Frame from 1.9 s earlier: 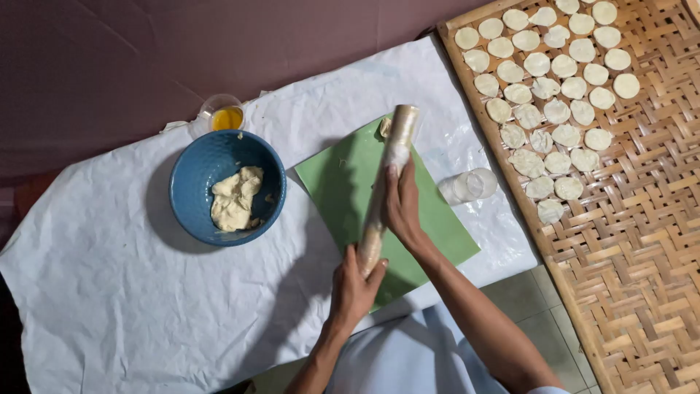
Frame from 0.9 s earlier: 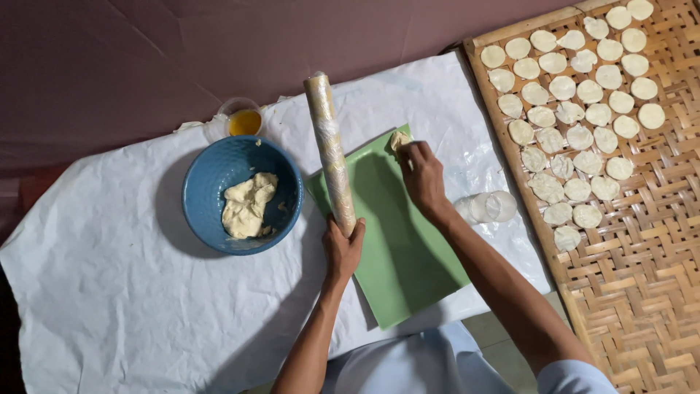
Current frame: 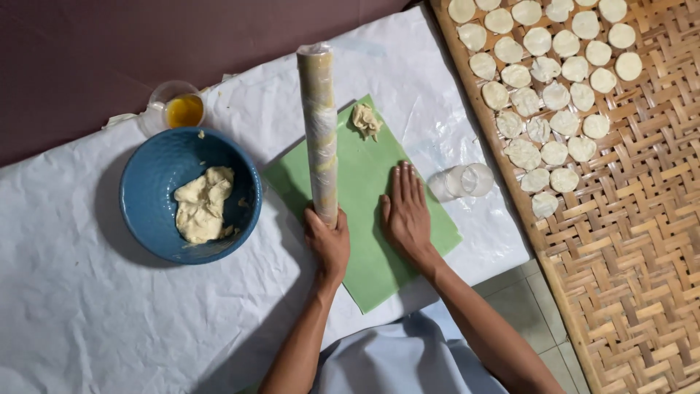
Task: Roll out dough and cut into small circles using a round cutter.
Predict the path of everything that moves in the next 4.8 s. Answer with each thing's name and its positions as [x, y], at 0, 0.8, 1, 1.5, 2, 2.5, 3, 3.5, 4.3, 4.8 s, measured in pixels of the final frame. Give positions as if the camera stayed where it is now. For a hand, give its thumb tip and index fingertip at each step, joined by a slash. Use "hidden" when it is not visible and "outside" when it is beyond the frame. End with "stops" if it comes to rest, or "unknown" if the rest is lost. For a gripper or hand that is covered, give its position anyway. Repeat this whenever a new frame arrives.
plastic-wrapped rolling pin: [320, 137] [366, 126] [362, 128] [402, 154] [434, 166] [443, 161] [454, 166] [453, 169] [452, 172] [458, 174]
green mat: [364, 202] [364, 202] [364, 202] [363, 195] [366, 189] [366, 184] stops
small piece of dough: [365, 120] [365, 120] [365, 120] [365, 120] [365, 120] [365, 120] [365, 120] [365, 120] [337, 120] [317, 141]
left hand: [335, 209]/[320, 208] [339, 197]/[324, 186] [348, 199]/[324, 186] [402, 258]/[388, 247] [335, 156]/[290, 139] [335, 155]/[287, 137] [361, 156]/[338, 119] [321, 151]/[328, 137] [356, 131]/[330, 125] [404, 132]/[392, 96]
right hand: [383, 196]/[395, 167] [348, 293]/[340, 259] [365, 262]/[371, 216] [388, 218]/[404, 191] [395, 222]/[417, 204] [393, 221]/[419, 203] [394, 218]/[422, 206] [395, 217]/[421, 206] [394, 219]/[420, 208] [397, 216]/[426, 206]

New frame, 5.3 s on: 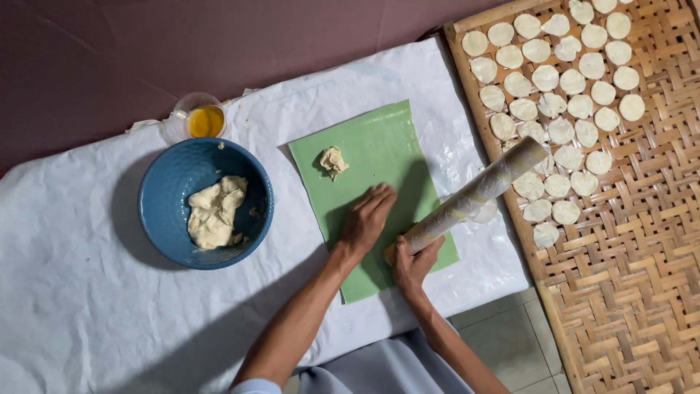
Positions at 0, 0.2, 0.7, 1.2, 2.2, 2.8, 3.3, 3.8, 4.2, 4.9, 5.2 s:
plastic-wrapped rolling pin: [465, 201] [453, 196] [324, 188] [322, 192] [373, 194] [385, 194] [389, 219] [384, 267] [376, 253] stops
small piece of dough: [332, 162] [332, 162] [338, 160] [375, 234] [388, 257] stops
left hand: [393, 201]/[399, 190] [380, 211]/[377, 213] [354, 244]/[331, 239] [366, 241]/[340, 235] [379, 259]/[362, 247] [378, 256]/[359, 243] [375, 272]/[355, 259] [362, 292]/[356, 269] [347, 254]/[337, 259] [347, 254]/[326, 231] [351, 253]/[324, 228]
right hand: [403, 237]/[428, 233] [409, 233]/[421, 229] [341, 185]/[334, 155] [373, 232]/[371, 222] [395, 259]/[395, 247] [395, 253]/[392, 244] [396, 252]/[391, 238] [414, 247]/[411, 232] [401, 216]/[410, 224] [399, 219]/[402, 183] [392, 231]/[408, 189]

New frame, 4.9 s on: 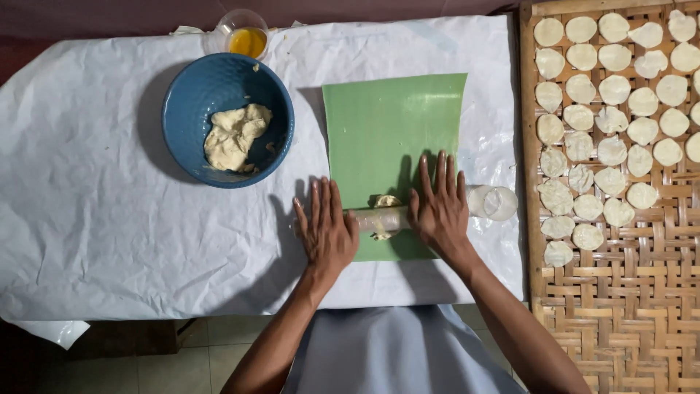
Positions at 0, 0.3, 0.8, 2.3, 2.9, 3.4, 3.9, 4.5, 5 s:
plastic-wrapped rolling pin: [377, 220] [376, 225] [379, 205] [376, 213] [380, 221] [379, 241] [381, 211] [379, 214] [376, 203]
left hand: [349, 213]/[335, 184] [354, 213]/[334, 180] [359, 176]/[324, 146] [366, 224]/[354, 194] [349, 236]/[353, 213] [362, 240]/[345, 212] [366, 173]/[330, 143] [369, 182]/[336, 148] [368, 204]/[347, 175]
right hand: [411, 194]/[426, 159] [401, 203]/[430, 165] [402, 166]/[431, 134] [406, 211]/[430, 176] [418, 236]/[424, 204] [416, 228]/[426, 197] [414, 162]/[442, 131] [410, 168]/[440, 136] [413, 193]/[425, 162]

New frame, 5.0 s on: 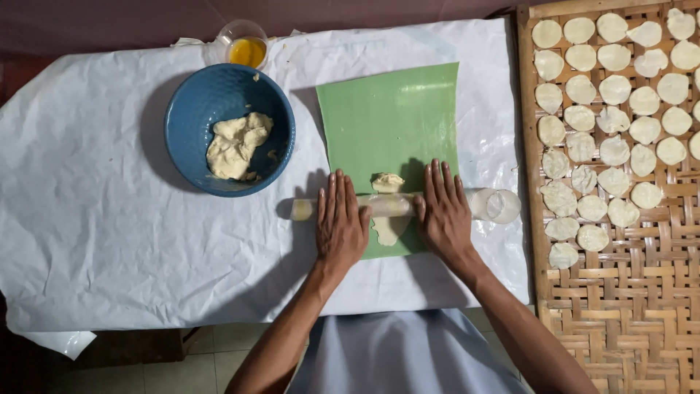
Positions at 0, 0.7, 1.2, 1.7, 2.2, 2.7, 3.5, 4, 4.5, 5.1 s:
plastic-wrapped rolling pin: [378, 205] [380, 230] [377, 209] [383, 238] [389, 244] [383, 235] [380, 207] [381, 175] [378, 158] [380, 186]
left hand: [370, 206]/[349, 177] [370, 259]/[353, 228] [362, 197]/[340, 171] [356, 260]/[356, 238] [368, 262]/[357, 236] [367, 233]/[337, 205] [354, 225]/[351, 200] [367, 185]/[346, 167] [350, 141]/[337, 138] [363, 201]/[350, 170]
right hand: [415, 195]/[427, 163] [418, 246]/[429, 214] [407, 189]/[424, 154] [429, 251]/[432, 223] [440, 240]/[440, 218] [416, 222]/[431, 191] [425, 201]/[429, 182] [425, 157]/[428, 131] [413, 128]/[442, 81] [413, 177]/[434, 142]

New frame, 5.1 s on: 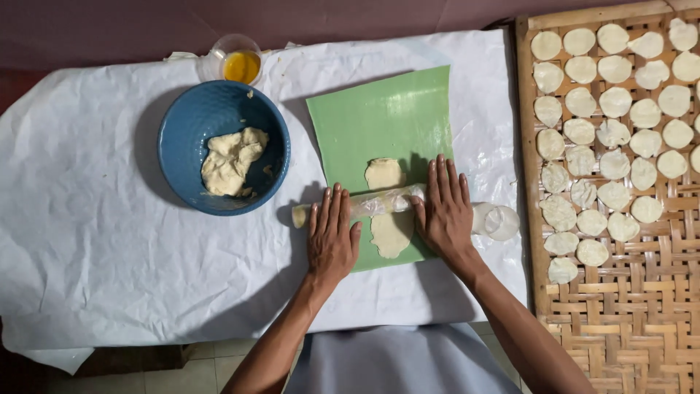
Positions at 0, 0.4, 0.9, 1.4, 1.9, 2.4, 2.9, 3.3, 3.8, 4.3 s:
plastic-wrapped rolling pin: [377, 202] [374, 174] [380, 203] [382, 186] [381, 175] [381, 154] [378, 154] [382, 187] [382, 162] [383, 197]
left hand: [360, 218]/[347, 187] [356, 158]/[330, 128] [356, 224]/[342, 198] [344, 211]/[330, 190] [359, 187]/[351, 166] [353, 140]/[337, 135] [359, 145]/[343, 117] [361, 215]/[356, 185] [359, 128]/[339, 100] [358, 213]/[349, 183]
right hand: [411, 193]/[431, 157] [403, 149]/[427, 111] [444, 180]/[446, 157] [448, 133]/[447, 124] [412, 168]/[420, 151] [418, 131]/[436, 109] [407, 129]/[430, 91] [416, 189]/[434, 157] [402, 126]/[423, 97] [413, 200]/[425, 167]

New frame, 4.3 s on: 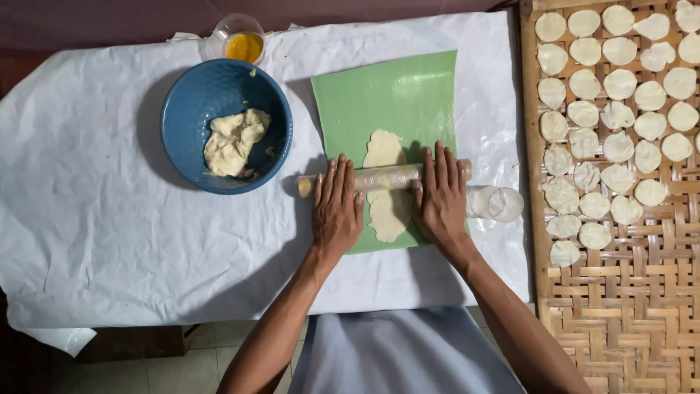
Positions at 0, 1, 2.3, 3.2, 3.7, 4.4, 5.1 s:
plastic-wrapped rolling pin: [385, 177] [386, 222] [386, 208] [382, 185] [376, 155] [375, 133] [378, 133]
left hand: [360, 193]/[352, 162] [368, 219]/[351, 187] [376, 210]/[345, 180] [370, 187]/[342, 156] [373, 149]/[345, 120] [376, 106]/[336, 71] [369, 113]/[338, 78]
right hand: [415, 181]/[428, 148] [410, 207]/[430, 171] [412, 190]/[429, 156] [406, 191]/[413, 158] [403, 149]/[410, 116] [395, 101]/[425, 61] [404, 101]/[421, 66]

